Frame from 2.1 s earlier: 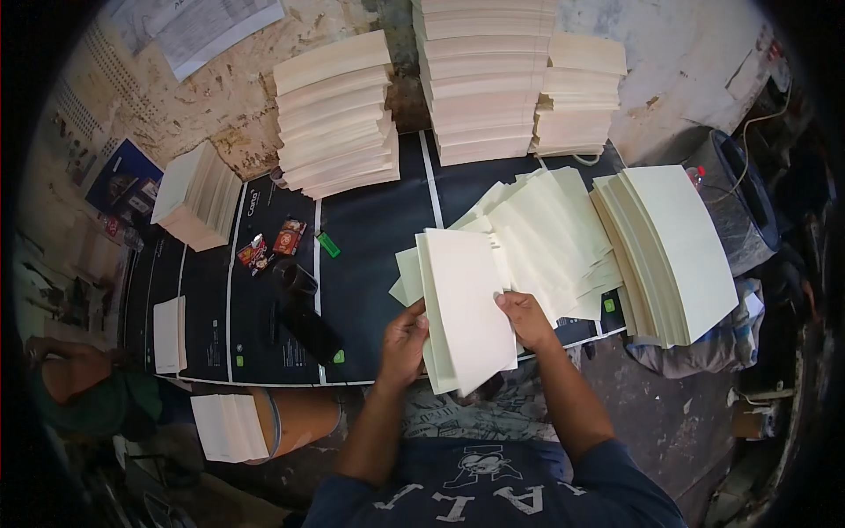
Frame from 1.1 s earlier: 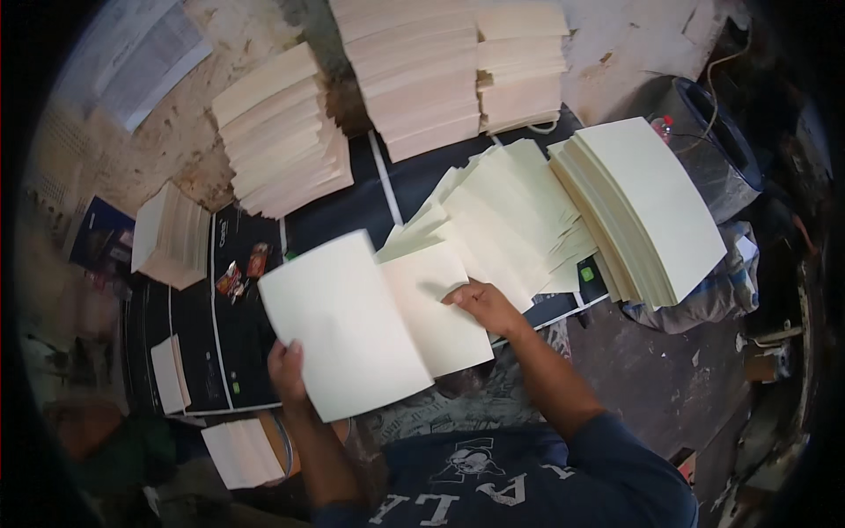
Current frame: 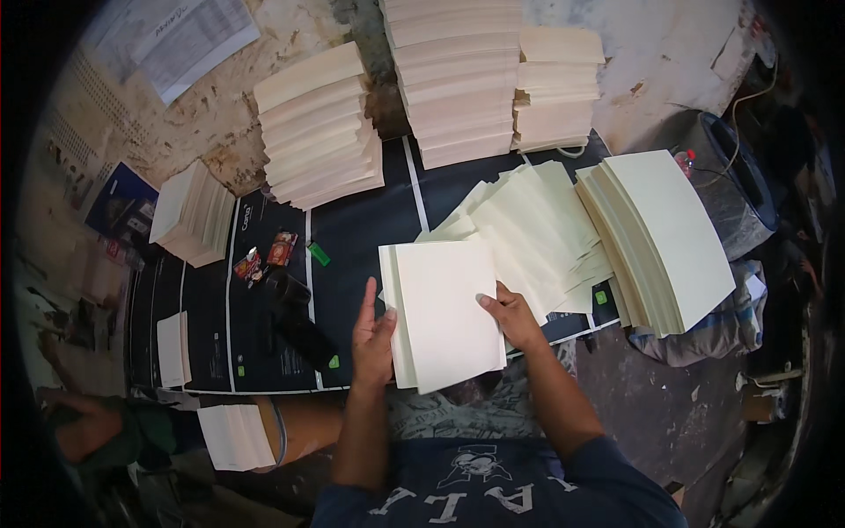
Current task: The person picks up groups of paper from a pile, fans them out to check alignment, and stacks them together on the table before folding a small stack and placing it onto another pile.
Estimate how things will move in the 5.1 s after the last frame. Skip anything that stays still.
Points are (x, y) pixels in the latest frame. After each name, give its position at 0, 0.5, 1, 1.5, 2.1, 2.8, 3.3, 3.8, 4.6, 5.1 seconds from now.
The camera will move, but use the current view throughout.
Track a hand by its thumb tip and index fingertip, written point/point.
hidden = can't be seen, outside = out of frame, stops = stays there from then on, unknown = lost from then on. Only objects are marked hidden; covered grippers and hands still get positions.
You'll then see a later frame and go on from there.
bundle of folded cream paper sheets: (444, 314) (418, 312) (442, 307) (432, 309) (433, 312) (429, 316) (441, 312) (450, 308) (442, 314) (441, 311)
left hand: (396, 312)/(390, 285) (339, 312)/(335, 292) (312, 468)/(289, 444) (384, 459)/(387, 418) (385, 318)/(404, 316) (385, 323)/(389, 305) (396, 323)/(395, 300) (407, 315)/(412, 294) (361, 331)/(363, 308) (403, 316)/(409, 291)

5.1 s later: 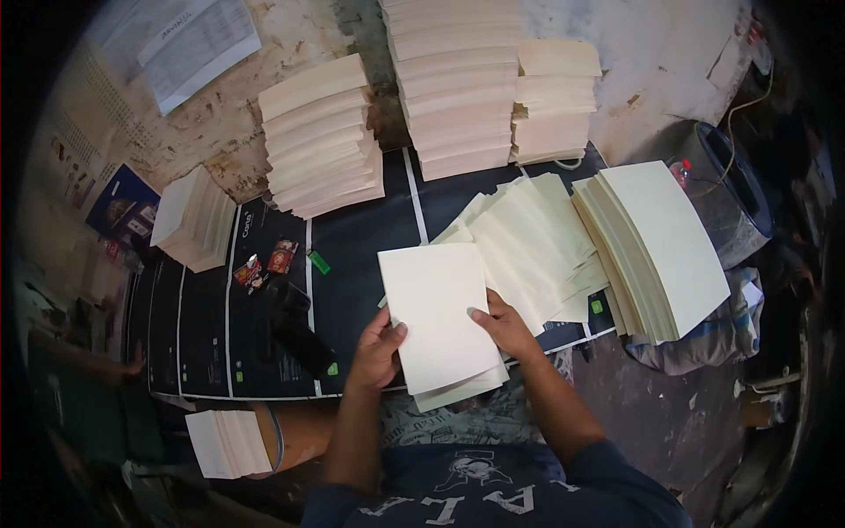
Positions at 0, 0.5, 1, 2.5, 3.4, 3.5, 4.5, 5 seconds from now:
bundle of folded cream paper sheets: (440, 319) (452, 315) (451, 316) (435, 329) (448, 325) (445, 325) (408, 332) (439, 325)
loose pile of cream paper sheets: (528, 246) (528, 246) (528, 246) (528, 246) (528, 246) (528, 246) (528, 246) (508, 262)
left hand: (403, 323)/(408, 299) (404, 328)/(434, 304) (412, 328)/(424, 307) (393, 332)/(398, 313) (400, 332)/(409, 318) (389, 333)/(395, 320) (353, 344)/(347, 328) (408, 351)/(396, 328)
right hand: (473, 311)/(466, 300) (480, 307)/(473, 294) (480, 307)/(471, 296) (467, 317)/(461, 304) (474, 309)/(466, 300) (474, 309)/(466, 300) (465, 312)/(476, 281) (516, 239)/(543, 225)

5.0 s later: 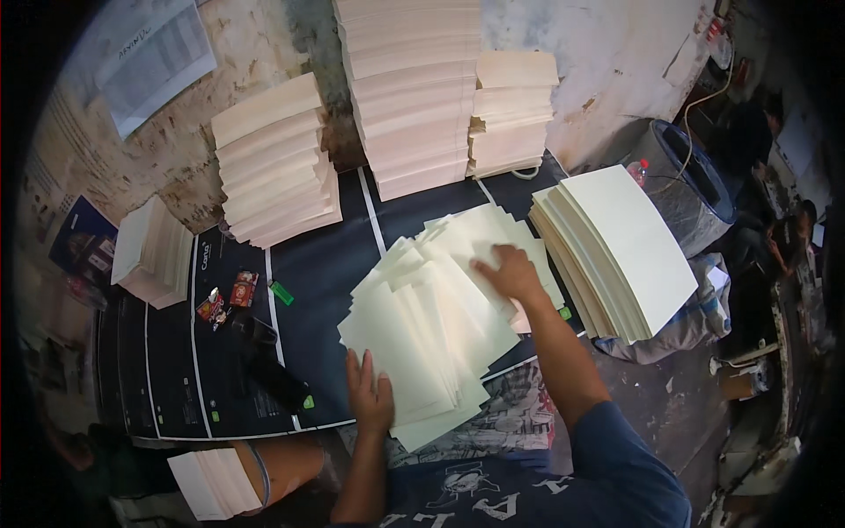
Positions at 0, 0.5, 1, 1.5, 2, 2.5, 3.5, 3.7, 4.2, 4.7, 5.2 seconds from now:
bundle of folded cream paper sheets: (412, 346) (423, 340) (415, 339) (452, 390) (485, 304) (461, 278) (468, 297) (480, 306) (438, 317) (432, 310) (450, 313)
loose pile of cream paper sheets: (475, 277) (466, 279) (422, 314) hidden hidden hidden hidden hidden hidden hidden hidden
left hand: (384, 376)/(369, 353) (395, 375)/(377, 352) (402, 375)/(383, 350) (416, 428)/(400, 389) (434, 378)/(412, 331) (435, 332)/(414, 304) (450, 347)/(437, 323) (448, 341)/(438, 320) (423, 332)/(417, 332) (421, 333)/(414, 325) (431, 353)/(384, 294)
right hand: (483, 254)/(509, 237) (490, 252)/(519, 248) (441, 293)/(446, 279) (504, 377)/(492, 351) (563, 243)/(509, 249) (480, 185)/(442, 217) (499, 227)/(470, 235) (503, 241)/(475, 248) (439, 287)/(438, 255) (441, 319)/(462, 277) (479, 356)/(489, 270)

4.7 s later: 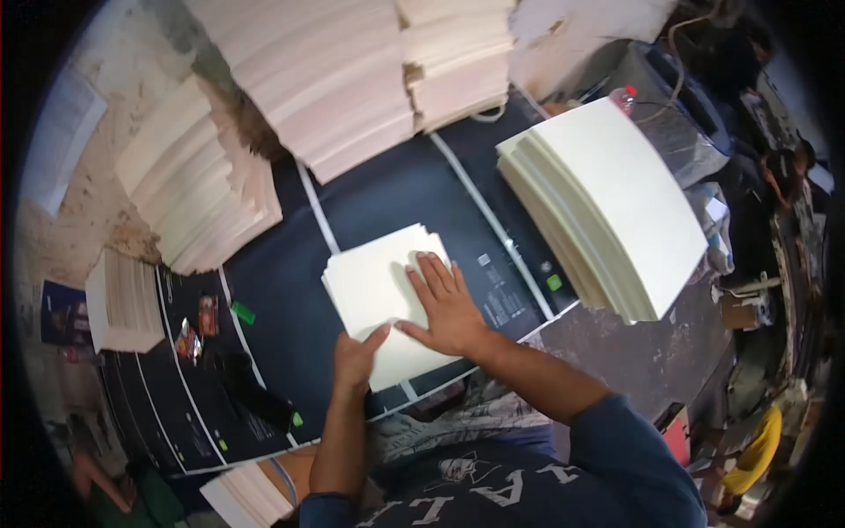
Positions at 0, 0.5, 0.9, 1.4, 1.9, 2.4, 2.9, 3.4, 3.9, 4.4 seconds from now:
bundle of folded cream paper sheets: (393, 304) (406, 319) (393, 276) (420, 281) (431, 276) (430, 313) (408, 315) (437, 340) (421, 333) (427, 327)
left hand: (387, 331)/(379, 320) (394, 366)/(330, 309) (389, 336)/(367, 305) (422, 347)/(393, 305) (416, 335)/(397, 307) (419, 362)/(391, 330) (423, 366)/(403, 336) (408, 368)/(393, 341) (405, 374)/(393, 347) (410, 366)/(396, 342)
right hand: (404, 315)/(420, 261) (448, 363)/(445, 256) (442, 349)/(438, 243) (461, 388)/(444, 254) (483, 179)/(410, 133) (484, 189)/(451, 191) (469, 312)/(451, 267) (479, 307)/(445, 273) (548, 370)/(496, 290) (437, 217)/(395, 229)

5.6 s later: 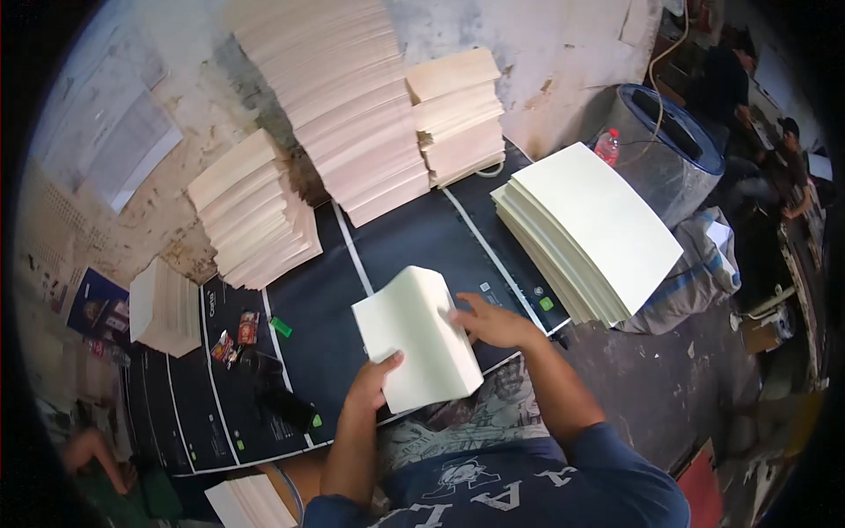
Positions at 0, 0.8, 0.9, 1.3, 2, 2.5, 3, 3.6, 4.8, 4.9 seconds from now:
bundle of folded cream paper sheets: (417, 338) (404, 348) (401, 347) (385, 342) (407, 343) (420, 343) (408, 339) (409, 333) (406, 355) (401, 355)
left hand: (400, 356)/(405, 348) (405, 361)/(404, 360) (403, 360)/(400, 357) (394, 377)/(379, 354) (336, 368)/(310, 345) (389, 374)/(370, 336) (387, 371)/(351, 343) (385, 337)/(370, 323) (421, 327)/(401, 315) (417, 326)/(399, 314)
right hand: (450, 317)/(461, 298) (410, 351)/(417, 312) (420, 338)/(442, 300) (428, 360)/(427, 303) (410, 354)/(403, 332) (471, 350)/(458, 308) (456, 353)/(473, 299) (452, 339)/(463, 307) (418, 361)/(433, 312) (421, 362)/(435, 312)

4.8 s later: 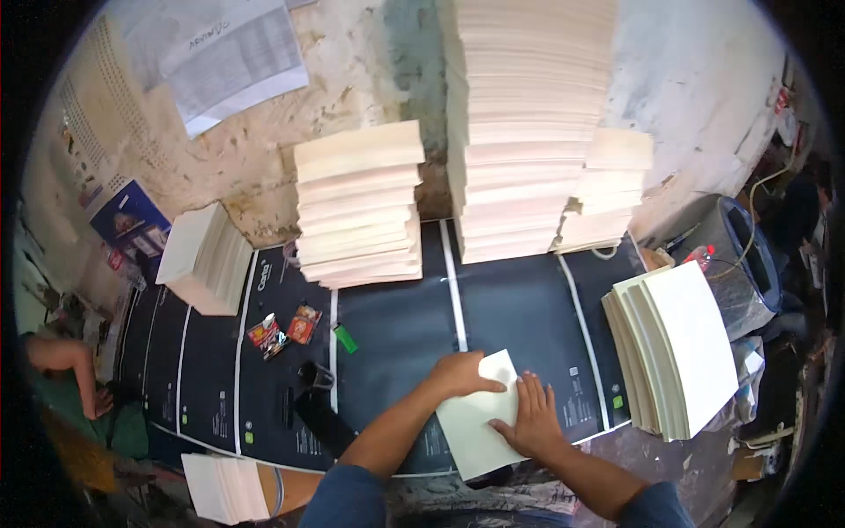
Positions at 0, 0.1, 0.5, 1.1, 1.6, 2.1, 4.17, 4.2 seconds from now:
bundle of folded cream paper sheets: (482, 416) (477, 415) (572, 384) (621, 156) (623, 142) stops
left hand: (499, 389)/(477, 368) (497, 388)/(475, 366) (492, 410)/(463, 351) (444, 431)/(428, 408) (443, 429)/(433, 403) stops
right hand: (485, 422)/(515, 377) (486, 421)/(516, 377) (581, 392)/(586, 359) (620, 166)/(614, 145) (577, 128)/(595, 103) (653, 327)/(678, 305) (631, 285)/(635, 266) (630, 285)/(634, 266)

